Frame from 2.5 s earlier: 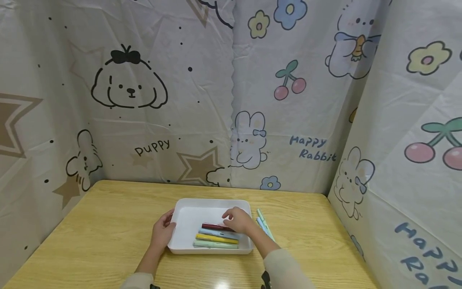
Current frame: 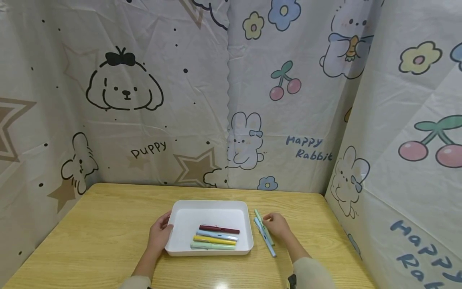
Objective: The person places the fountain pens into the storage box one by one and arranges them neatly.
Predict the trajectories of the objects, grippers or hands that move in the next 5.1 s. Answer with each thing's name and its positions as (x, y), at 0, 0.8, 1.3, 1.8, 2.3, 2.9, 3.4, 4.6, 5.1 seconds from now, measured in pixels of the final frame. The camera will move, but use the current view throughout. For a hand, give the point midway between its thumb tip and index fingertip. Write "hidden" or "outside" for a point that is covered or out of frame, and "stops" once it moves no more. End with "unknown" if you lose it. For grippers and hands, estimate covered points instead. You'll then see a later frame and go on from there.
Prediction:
light green fountain pen: (264, 227) (264, 226) (266, 225) (271, 223) (270, 220) (266, 218) (255, 217) (233, 219) (227, 220)
right hand: (263, 218) (261, 221) (263, 222) (268, 219) (267, 216) (264, 216) (253, 216) (234, 218) (227, 219)

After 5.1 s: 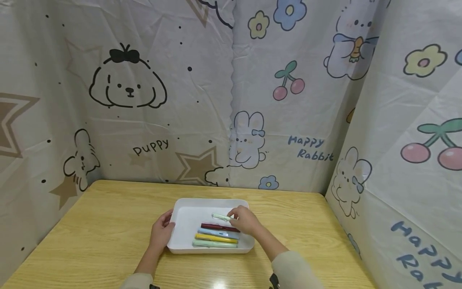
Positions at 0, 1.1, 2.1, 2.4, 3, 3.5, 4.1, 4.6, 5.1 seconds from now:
light green fountain pen: (231, 219) (226, 220) (224, 221) stops
right hand: (229, 218) (223, 219) (221, 219) (221, 218) (220, 220) (220, 219) (222, 216) (228, 210) (238, 208)

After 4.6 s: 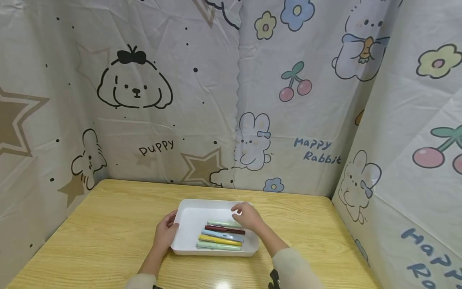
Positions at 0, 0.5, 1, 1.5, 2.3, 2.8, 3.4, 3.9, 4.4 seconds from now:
right hand: (232, 211) (242, 210) (251, 211) (258, 214) (265, 223) (266, 229) (267, 234) stops

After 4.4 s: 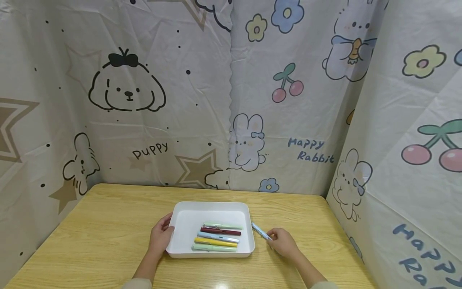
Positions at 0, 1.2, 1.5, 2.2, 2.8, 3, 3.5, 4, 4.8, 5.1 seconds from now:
light blue fountain pen: (270, 239) (271, 231) (271, 230) (267, 225) (262, 222) (260, 220) (254, 218) (247, 217) (238, 218) (233, 219)
right hand: (265, 236) (267, 229) (267, 226) (264, 223) (260, 221) (257, 219) (251, 217) (246, 216) (236, 217) (232, 218)

